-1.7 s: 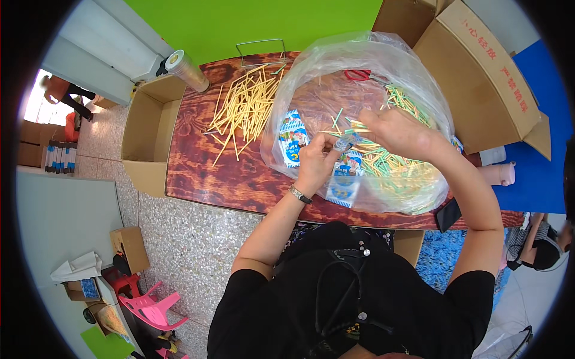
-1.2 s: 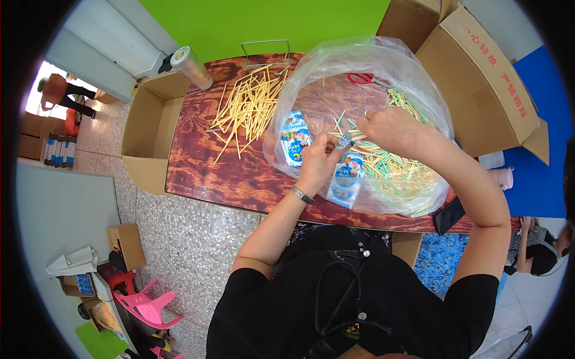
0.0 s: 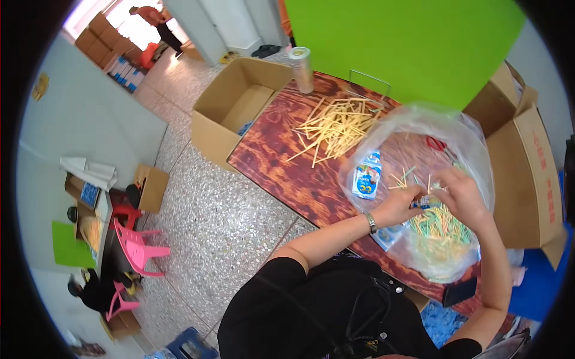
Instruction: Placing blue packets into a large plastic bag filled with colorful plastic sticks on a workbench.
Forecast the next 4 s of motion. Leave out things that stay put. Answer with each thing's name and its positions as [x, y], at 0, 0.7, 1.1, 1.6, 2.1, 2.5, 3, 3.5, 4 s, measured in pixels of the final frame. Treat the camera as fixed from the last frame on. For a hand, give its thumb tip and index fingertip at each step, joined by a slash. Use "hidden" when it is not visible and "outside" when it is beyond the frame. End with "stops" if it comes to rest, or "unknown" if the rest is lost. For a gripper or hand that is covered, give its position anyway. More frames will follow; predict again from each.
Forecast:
blue printed packet: [420, 202] [416, 200] [420, 196] [407, 183] [365, 174] stops
blue printed packet: [390, 233] [390, 233] [390, 233] [390, 233] [390, 233] [395, 214] [407, 206] [400, 209] [401, 212]
left hand: [422, 210]/[423, 192] [417, 205]/[416, 190] [416, 209]/[416, 190] [367, 191]/[369, 175] [364, 197]/[366, 192] [392, 206]/[394, 196] [406, 207]/[401, 205] [400, 211]/[394, 207] [400, 215]/[400, 210]
right hand: [442, 186]/[440, 176] [425, 186]/[420, 161] [437, 198]/[434, 187] [425, 178]/[423, 171] [396, 191]/[400, 182] [408, 208]/[412, 204] [444, 189]/[440, 184] [468, 190]/[466, 181] [468, 192]/[470, 185]

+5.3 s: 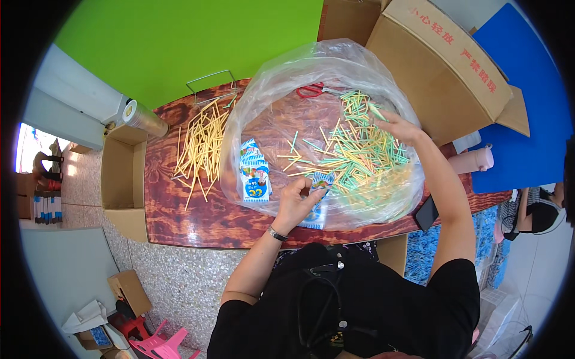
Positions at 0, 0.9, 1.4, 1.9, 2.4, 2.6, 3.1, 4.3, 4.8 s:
blue printed packet: [321, 184] [312, 185] [300, 179] [304, 169] [299, 170] [301, 166] [298, 166] [259, 183] [258, 181]
bunch of green and yellow sticks: [376, 112] [354, 129] [325, 134] [332, 142] [314, 159] [316, 151] [314, 158] hidden hidden
left hand: [324, 192]/[313, 191] [312, 191]/[310, 183] [305, 187]/[300, 184] [306, 179]/[295, 177] [307, 175]/[298, 168] [301, 173]/[295, 166] [296, 173]/[290, 164] [263, 192]/[253, 186] [279, 192]/[277, 187]
right hand: [376, 121]/[370, 110] [355, 137]/[352, 123] [326, 147]/[326, 142] [324, 156]/[327, 149] [322, 163]/[316, 150] [320, 167]/[313, 153] [321, 167]/[324, 151] [271, 178]/[265, 167] [317, 191]/[319, 181]

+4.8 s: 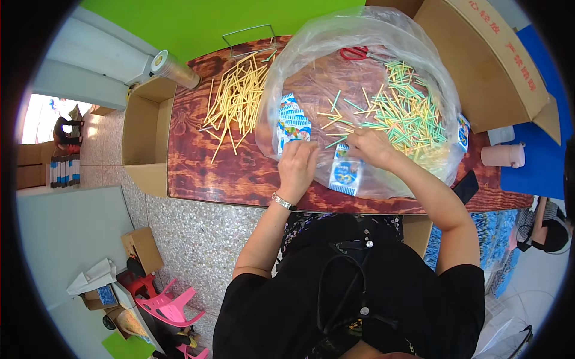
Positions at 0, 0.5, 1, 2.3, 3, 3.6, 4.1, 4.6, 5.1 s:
blue printed packet: [346, 169] [346, 169] [346, 161] [363, 145] [364, 145] [358, 140] [337, 133] [327, 130] [334, 131]
bunch of green and yellow sticks: hidden hidden hidden hidden hidden [394, 90] [369, 97] [362, 90] [358, 103]
left hand: [315, 151]/[313, 144] [336, 183]/[334, 175] [342, 166]/[337, 159] [357, 150]/[348, 147] [356, 151]/[348, 149] [350, 148]/[343, 149] [339, 144]/[333, 143] [336, 141]/[319, 148] [339, 143]/[322, 148]
right hand: [353, 155]/[356, 145] [347, 148]/[354, 141] [357, 152]/[356, 145] [409, 118]/[426, 114] [428, 106]/[428, 108] [393, 97]/[402, 95] [375, 100]/[377, 101] [365, 97]/[370, 92] [362, 107]/[366, 97]

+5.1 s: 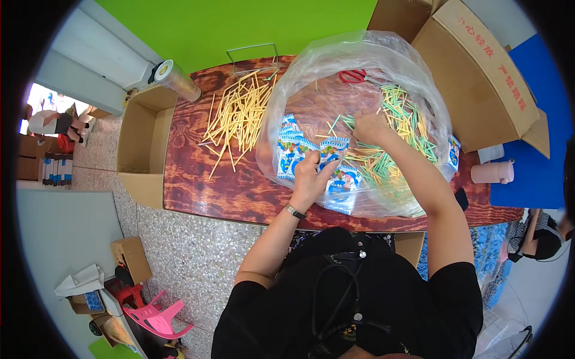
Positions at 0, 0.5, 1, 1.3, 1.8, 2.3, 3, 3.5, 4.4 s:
blue printed packet: [332, 152] [338, 148] [333, 147] [328, 149] [336, 143] [340, 146] [344, 146] [329, 143] [322, 150]
bunch of green and yellow sticks: [354, 124] [353, 127] [351, 131] [350, 133] [357, 135] [356, 140] [358, 138] [335, 134] [327, 144]
left hand: [335, 163]/[319, 167] [337, 162]/[326, 159] [336, 160]/[325, 157] [331, 159]/[317, 163] [335, 154]/[326, 152] [330, 155]/[327, 149] [331, 153]/[331, 148] [335, 148]/[330, 139] [326, 156]/[320, 149]
right hand: [358, 128]/[362, 118] [365, 123]/[366, 117] [363, 127]/[366, 126] [358, 133]/[359, 132] [365, 143]/[366, 137] [365, 146]/[375, 141] [370, 146]/[382, 139] [369, 114]/[371, 110] [343, 128]/[344, 119]

